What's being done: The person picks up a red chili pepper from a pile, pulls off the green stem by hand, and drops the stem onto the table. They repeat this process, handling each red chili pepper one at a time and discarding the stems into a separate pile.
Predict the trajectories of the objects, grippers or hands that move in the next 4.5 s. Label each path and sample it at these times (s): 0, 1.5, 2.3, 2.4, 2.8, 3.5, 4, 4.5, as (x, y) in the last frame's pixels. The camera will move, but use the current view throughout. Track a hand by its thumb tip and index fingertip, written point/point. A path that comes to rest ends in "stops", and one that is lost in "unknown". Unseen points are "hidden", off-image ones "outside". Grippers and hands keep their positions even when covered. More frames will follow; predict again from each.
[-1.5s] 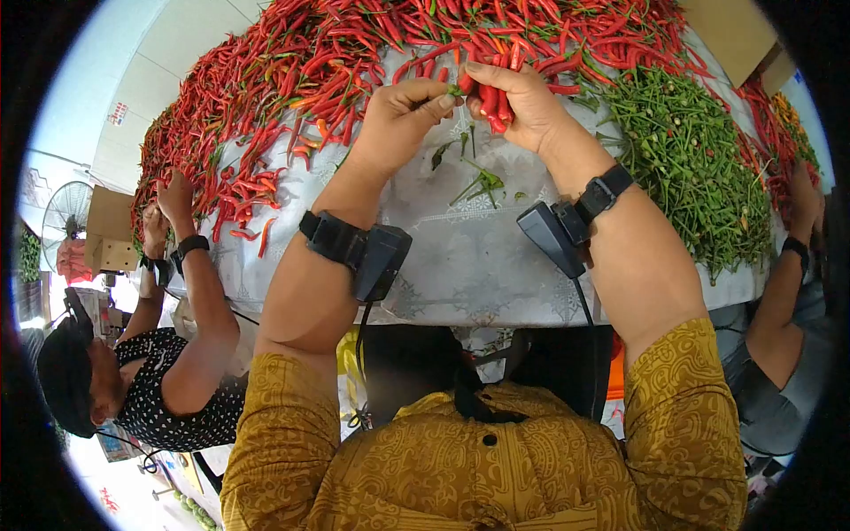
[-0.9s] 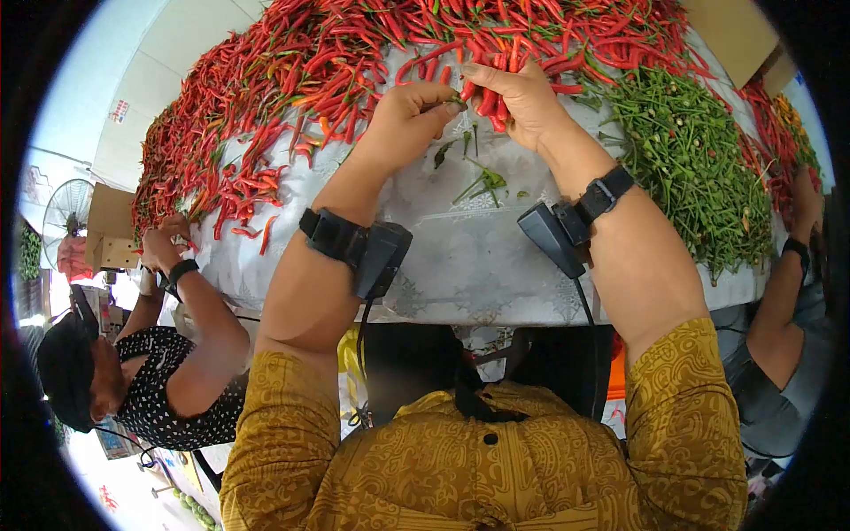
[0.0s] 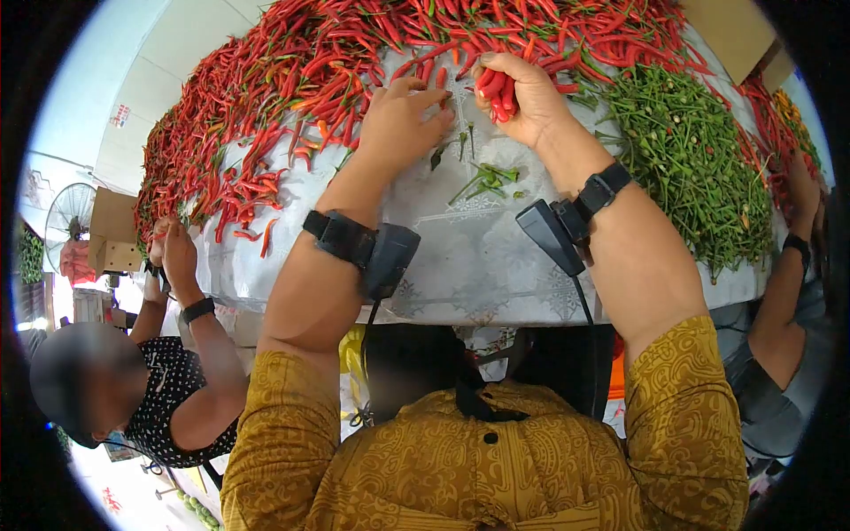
bunch of red chili peppers: (498, 92) (487, 92) (476, 88) (482, 89) (484, 93) (487, 95) (500, 89) (498, 88)
red chili pepper: hidden hidden (452, 72) (461, 70) (458, 78) (460, 85) (480, 74) hidden
left hand: (449, 113)/(442, 92) (442, 111)/(429, 85) (443, 86)/(439, 61) (442, 85)/(435, 59) (447, 103)/(446, 96) (445, 106)/(451, 98) (449, 122)/(454, 123) (415, 111)/(391, 96)
right hand: (491, 55)/(482, 61) (472, 65)/(470, 61) (448, 98)/(450, 83) (456, 84)/(456, 75) (463, 65)/(463, 64) (470, 63)/(460, 74) (490, 51)/(481, 64) (492, 51)/(485, 64)

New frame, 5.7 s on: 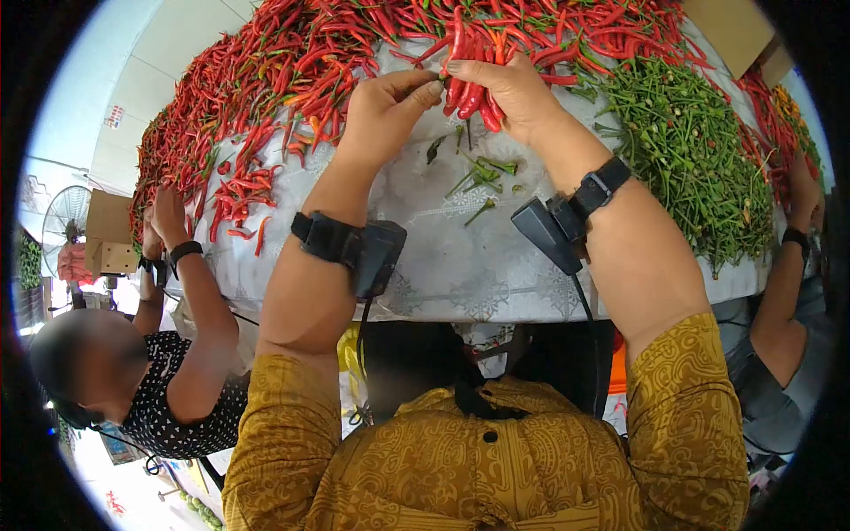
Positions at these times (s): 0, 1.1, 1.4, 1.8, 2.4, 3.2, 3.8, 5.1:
bunch of red chili peppers: (479, 88) (496, 78) (492, 80) (488, 81) (481, 84) (491, 80) (496, 80) (443, 75)
long red chili pepper: (456, 46) (475, 52) (471, 55) hidden hidden hidden hidden hidden
plump red chili pepper: hidden hidden hidden hidden (420, 70) (458, 83) (466, 80) hidden
left hand: (434, 87)/(430, 73) (420, 77)/(417, 87) (409, 95)/(388, 80) (407, 99)/(396, 91) (427, 76)/(424, 73) (436, 106)/(437, 102) (449, 119)/(453, 122) (461, 100)/(444, 73)
right hand: (455, 67)/(451, 64) (489, 39)/(473, 53) (484, 43)/(469, 55) (477, 53)/(470, 51) (459, 66)/(450, 58) (473, 58)/(470, 57) (481, 52)/(479, 68) (456, 44)/(427, 48)

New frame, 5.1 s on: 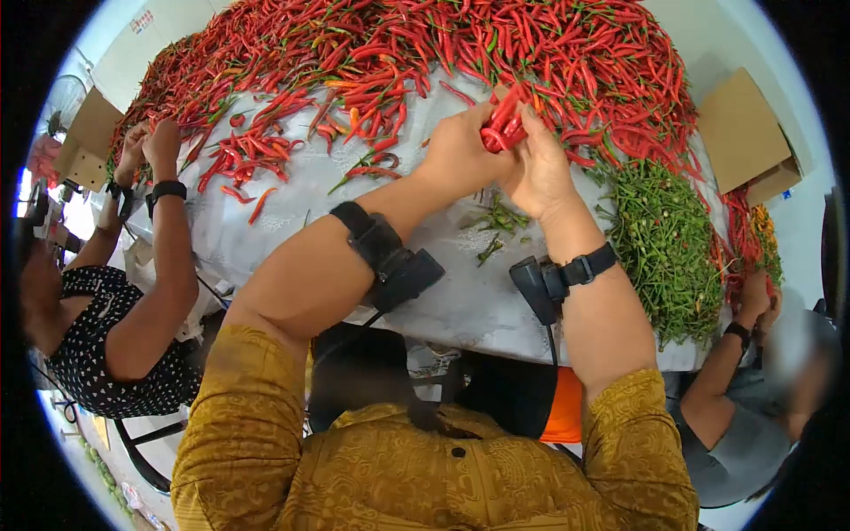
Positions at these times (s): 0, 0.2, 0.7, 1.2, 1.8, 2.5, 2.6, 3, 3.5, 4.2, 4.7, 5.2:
bunch of red chili peppers: (502, 125) (482, 108) (242, 72) hidden hidden hidden hidden hidden hidden hidden hidden hidden
slim red chili pepper: (457, 93) (457, 93) (457, 93) (457, 93) hidden hidden hidden (512, 103) (510, 107) (508, 114) (522, 116) (546, 123)
left hand: (508, 152)/(500, 123) (496, 134)/(486, 103) (258, 94)/(236, 76) (423, 95)/(416, 57) (484, 141)/(484, 118) (488, 110)/(493, 100) (493, 110)/(497, 99) (515, 140)/(520, 127) unknown
right hand: (530, 107)/(496, 96) (536, 108)/(501, 93) (532, 116)/(508, 94) (548, 108)/(528, 95) (557, 108)/(540, 102) (536, 107)/(520, 110) (534, 107)/(518, 111) (528, 109)/(523, 106) unknown

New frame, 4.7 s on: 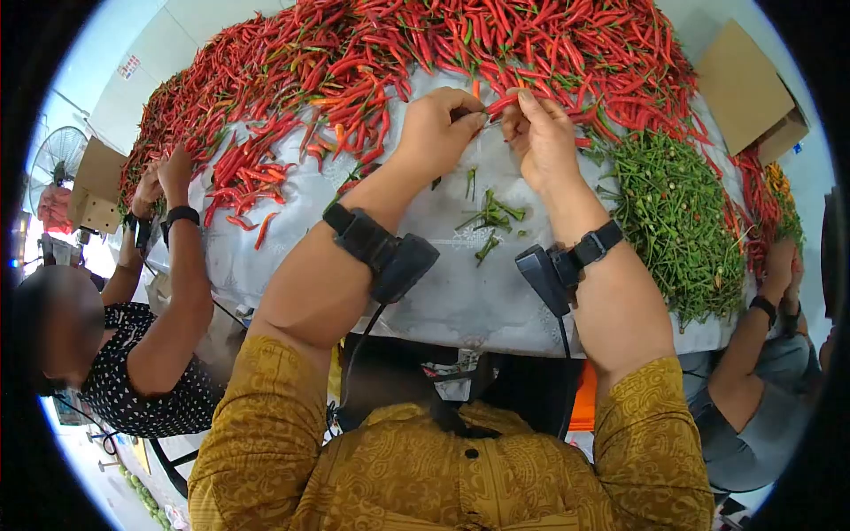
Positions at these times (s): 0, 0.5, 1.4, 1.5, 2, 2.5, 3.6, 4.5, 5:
slim red chili pepper: (505, 102) (532, 106) hidden hidden hidden hidden hidden hidden hidden
slender red chili pepper: (476, 100) (476, 100) (501, 113) (502, 111) (539, 139) (521, 164) (513, 165) (523, 153) (524, 134)
small red chili pepper: hidden hidden hidden hidden hidden (460, 103) (495, 113) (526, 107) (508, 122)
left hand: (479, 119)/(475, 111) (490, 125)/(482, 131) (495, 120)/(489, 107) (496, 123)/(489, 111) (400, 127)/(392, 107) (463, 101)/(461, 69) (479, 127)/(478, 127) (504, 175)/(488, 159) (486, 113)/(483, 109)
right hand: (522, 93)/(514, 97) (549, 92)/(541, 95) (516, 97)/(513, 100) (516, 98)/(511, 101) (543, 88)/(529, 100) (512, 102)/(509, 102) (510, 103)/(504, 97) (538, 89)/(524, 98) (519, 102)/(506, 91)

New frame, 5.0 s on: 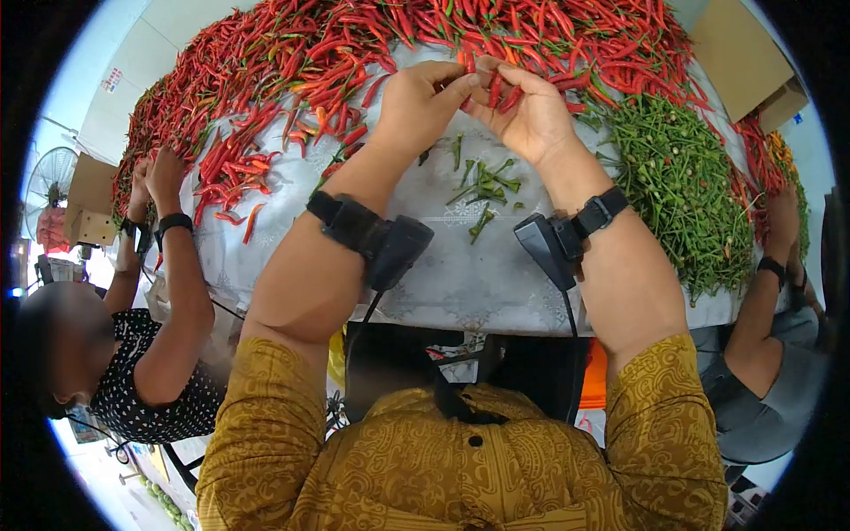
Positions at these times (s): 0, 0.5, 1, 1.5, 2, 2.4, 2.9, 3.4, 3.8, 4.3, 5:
withered orange-red chili pepper: hidden hidden (361, 163) (406, 121) (449, 108) (443, 92) (465, 88) (445, 100) (464, 128) (469, 142) (469, 142)
dark red chili pepper: hidden hidden (359, 151) (392, 117) (440, 115) (448, 144) stops
curved red chili pepper: (373, 88) (373, 88) (373, 88) (373, 88) (373, 88) (373, 88) (373, 88) (373, 88) (373, 88) (372, 81) (469, 73)
left hand: (470, 82)/(467, 79) (433, 60)/(430, 44) (336, 164)/(334, 131) (388, 137)/(384, 114) (428, 128)/(425, 99) (419, 115)/(422, 86) (437, 103)/(431, 81) (438, 123)/(439, 86) (445, 141)/(460, 107) (374, 95)/(359, 83) (444, 85)/(452, 94)
right hand: (505, 68)/(490, 58) (487, 73)/(476, 69) (494, 71)/(482, 70) (496, 71)/(485, 68) (507, 66)/(508, 64) (502, 71)/(504, 67) (501, 69)/(496, 63) (514, 63)/(510, 60) (511, 62)/(506, 60) (508, 61)/(505, 60) (463, 81)/(457, 76)

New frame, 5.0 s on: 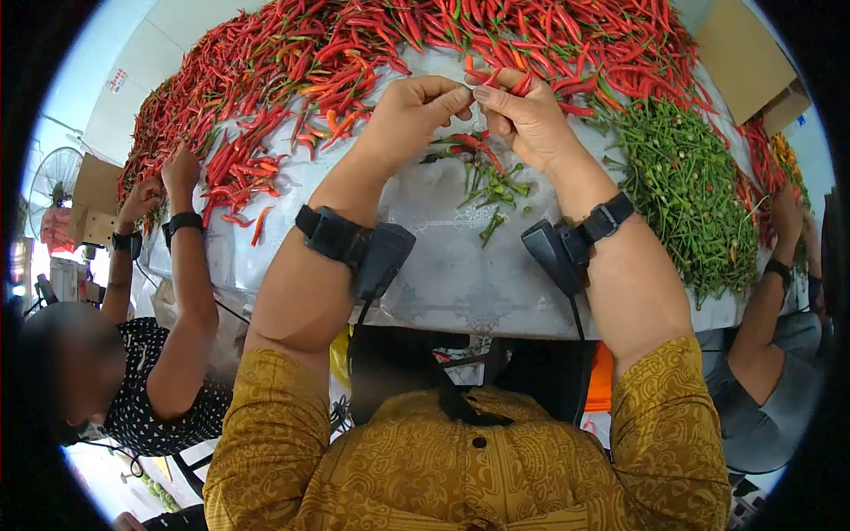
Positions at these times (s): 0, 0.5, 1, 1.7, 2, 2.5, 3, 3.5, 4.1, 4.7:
curved red chili pepper: (489, 81) (514, 97) hidden hidden hidden hidden hidden hidden hidden hidden
large red chili pepper: hidden hidden hidden (404, 91) (449, 100) (471, 106) (487, 91) (509, 90) (526, 117) (525, 117)
left hand: (463, 92)/(469, 101) (392, 74)/(387, 65) (368, 97)/(361, 75) (410, 60)/(411, 61) (446, 78)/(451, 77) (457, 129)/(450, 110) (452, 109)/(449, 102) (474, 136)/(467, 130) (477, 127)/(460, 120) (475, 153)/(466, 138)
right hand: (483, 89)/(476, 84) (511, 77)/(510, 82) (519, 75)/(516, 77) (503, 84)/(508, 80) (492, 92)/(486, 81) (503, 83)/(500, 77) (526, 65)/(527, 69) (542, 59)/(536, 70) (529, 61)/(534, 75) (526, 66)/(531, 75)

